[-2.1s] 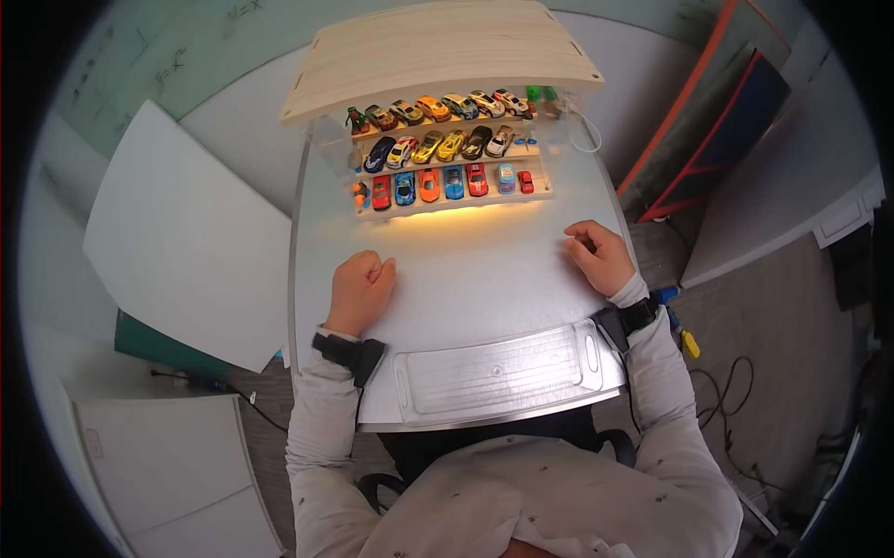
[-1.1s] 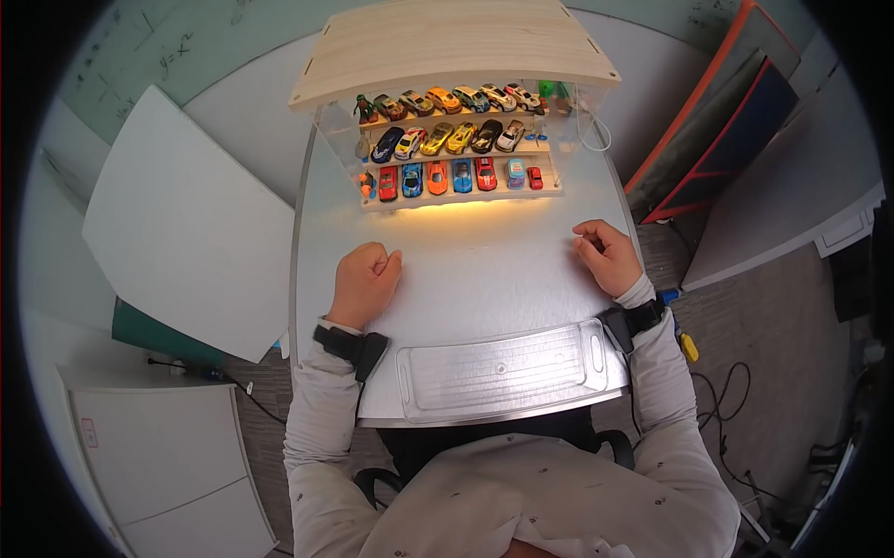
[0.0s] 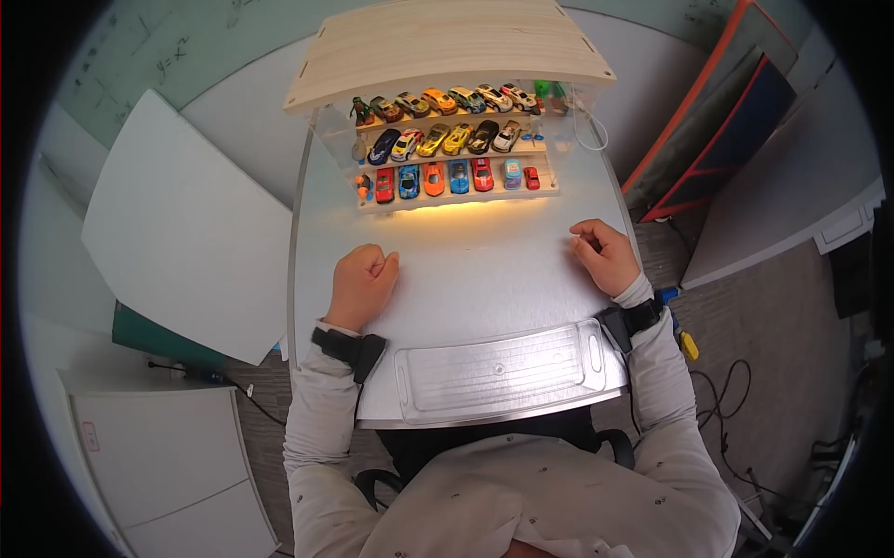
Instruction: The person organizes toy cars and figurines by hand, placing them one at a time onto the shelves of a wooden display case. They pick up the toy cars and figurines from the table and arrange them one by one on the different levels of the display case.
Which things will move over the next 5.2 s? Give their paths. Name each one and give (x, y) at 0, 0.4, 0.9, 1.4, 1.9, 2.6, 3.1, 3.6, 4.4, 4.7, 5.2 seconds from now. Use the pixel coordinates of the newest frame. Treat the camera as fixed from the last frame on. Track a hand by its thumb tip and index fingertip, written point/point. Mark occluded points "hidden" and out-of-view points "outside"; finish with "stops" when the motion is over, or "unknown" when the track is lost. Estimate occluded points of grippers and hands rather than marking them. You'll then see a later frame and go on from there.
left hand: (394, 257)/(371, 276) (394, 257)/(370, 276) (377, 246)/(358, 269) (360, 237)/(347, 263) (359, 239)/(345, 266) (366, 243)/(348, 269) stops
right hand: (576, 244)/(574, 233) (574, 243)/(573, 233) (577, 240)/(575, 232) (578, 239)/(575, 230) (579, 240)/(576, 231) (580, 238)/(578, 230) (596, 229)/(593, 222) (605, 237)/(601, 228) (594, 242)/(590, 231) stops

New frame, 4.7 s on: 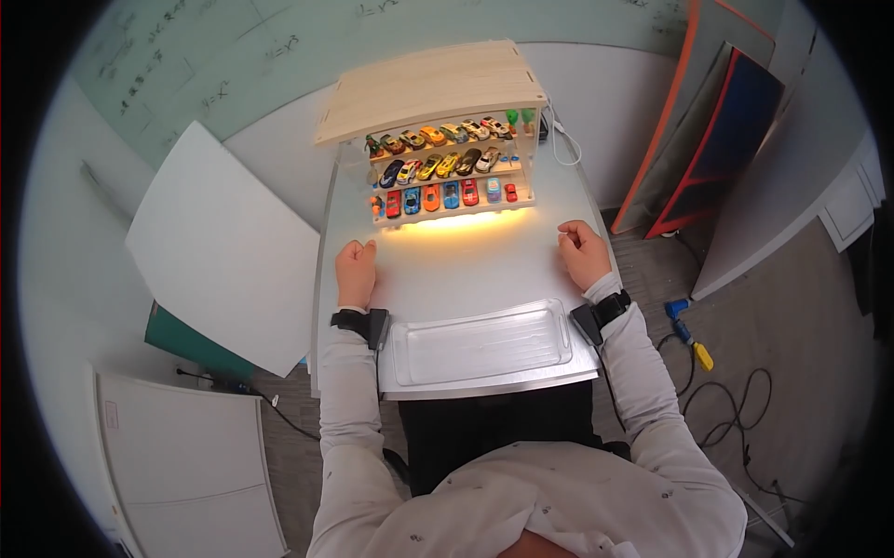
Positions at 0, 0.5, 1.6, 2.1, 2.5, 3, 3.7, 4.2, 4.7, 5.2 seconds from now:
left hand: (372, 242)/(362, 264) (376, 243)/(365, 264) (377, 245)/(364, 266) (376, 245)/(363, 265) (373, 242)/(360, 265) (335, 242)/(348, 251) stops
right hand: (562, 238)/(561, 231) (561, 239)/(559, 232) (562, 237)/(560, 233) (559, 219)/(556, 217) (556, 219)/(554, 217) (575, 213)/(577, 207) (571, 216)/(571, 212) stops

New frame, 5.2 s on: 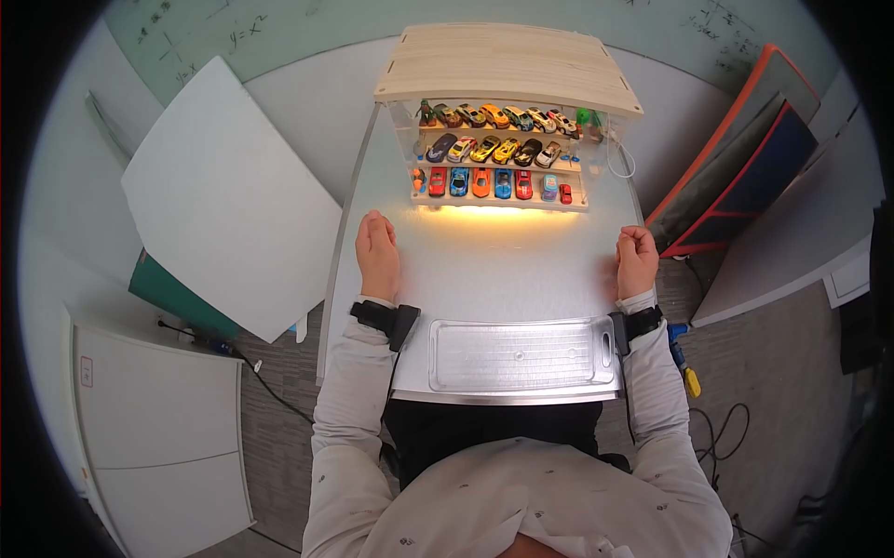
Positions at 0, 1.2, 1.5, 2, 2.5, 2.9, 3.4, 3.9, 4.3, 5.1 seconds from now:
small red toy car: (566, 194) (566, 194) (566, 194) (566, 194) (566, 194) (566, 194) (566, 194) (567, 199) (592, 271) (616, 278)
left hand: (373, 213)/(388, 234) (382, 214)/(393, 237) (390, 214)/(398, 237) (405, 217)/(404, 243) (412, 219)/(407, 243) (414, 221)/(407, 245) (412, 221)/(406, 245) (415, 221)/(408, 244) (417, 222)/(411, 245) (513, 212)/(507, 197)
right hand: (622, 234)/(622, 231) (621, 236)/(621, 232) (620, 236)/(619, 233) (599, 243)/(597, 240) (594, 246)/(593, 243) (593, 248)/(592, 243) (587, 241)/(588, 223) (566, 210)/(568, 192) (588, 292)/(589, 266) (605, 232)/(603, 233)

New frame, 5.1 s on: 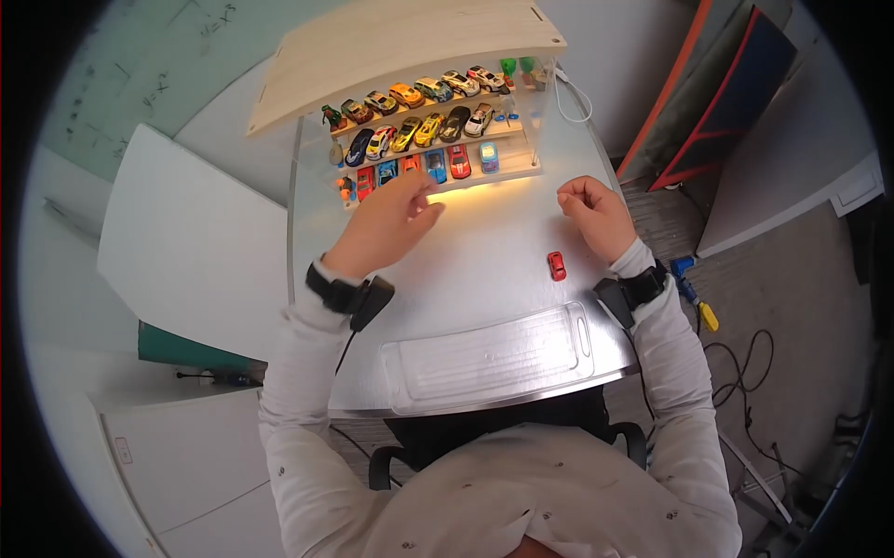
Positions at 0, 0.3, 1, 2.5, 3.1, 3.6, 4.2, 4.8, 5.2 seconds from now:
chubby light blue toy car: (489, 158) (489, 158) (493, 165) (549, 288) (549, 290) (543, 290) stops
left hand: (438, 206)/(430, 190) (489, 180)/(479, 153) (498, 181)/(487, 153) (538, 300)/(572, 281) (536, 302)/(569, 282) (531, 300)/(566, 285) (511, 287)/(546, 256) (459, 187)/(460, 156) (459, 188)/(463, 162)

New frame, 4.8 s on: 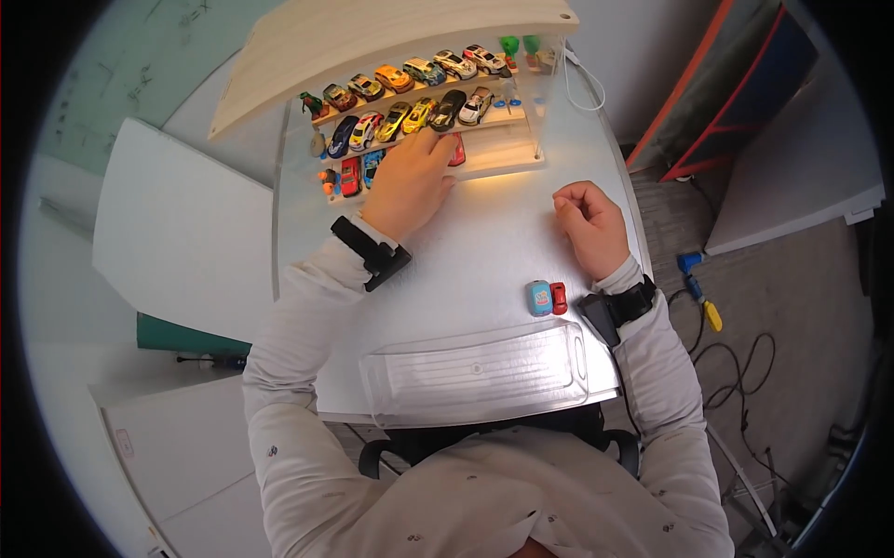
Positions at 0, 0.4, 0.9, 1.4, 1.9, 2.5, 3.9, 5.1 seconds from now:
red toy car with white stripes: (457, 151) (457, 157) (465, 213) (498, 286) (515, 304) (492, 309) (475, 301) (475, 301)
red toy pickup truck: (349, 176) (349, 176) (349, 176) (349, 176) (349, 176) (349, 176) hidden (517, 302)
left hand: (451, 182)/(452, 147) (451, 182)/(455, 154) (456, 239)/(469, 202) (485, 305)/(500, 282) (509, 318)/(516, 295) (486, 316)/(495, 300) (355, 226)/(359, 215) (507, 322)/(520, 289)

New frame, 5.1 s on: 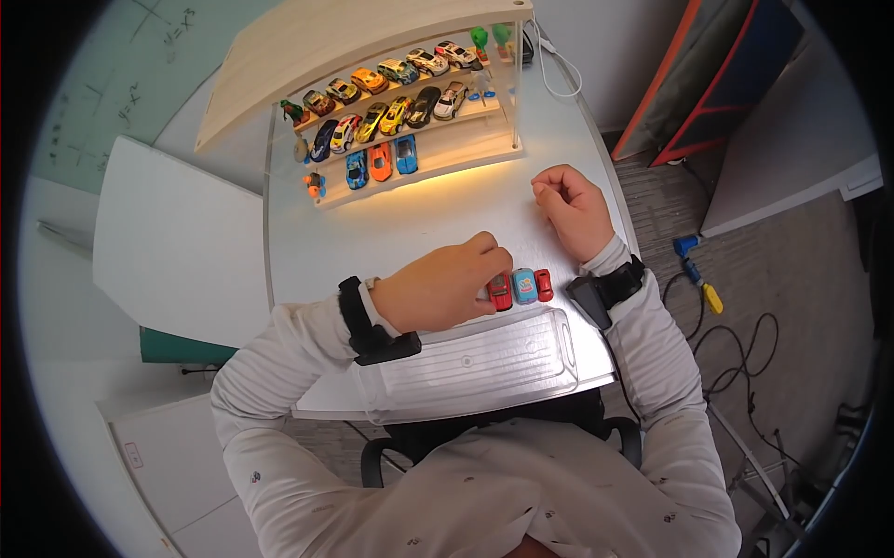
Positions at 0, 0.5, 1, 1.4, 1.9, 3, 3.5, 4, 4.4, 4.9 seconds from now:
blue toy sports car: (405, 155) (405, 155) (405, 155) (405, 155) (405, 155) (405, 155) (405, 155) (405, 157) (416, 198) (424, 237)
left hand: (491, 311)/(502, 278) (487, 305)/(498, 273) (488, 302)/(498, 271) (445, 300)/(455, 258) (466, 309)/(476, 268) (474, 305)/(486, 266) (404, 198)/(415, 163) (399, 186)/(411, 166) (417, 245)/(426, 226) (423, 260)/(429, 228)

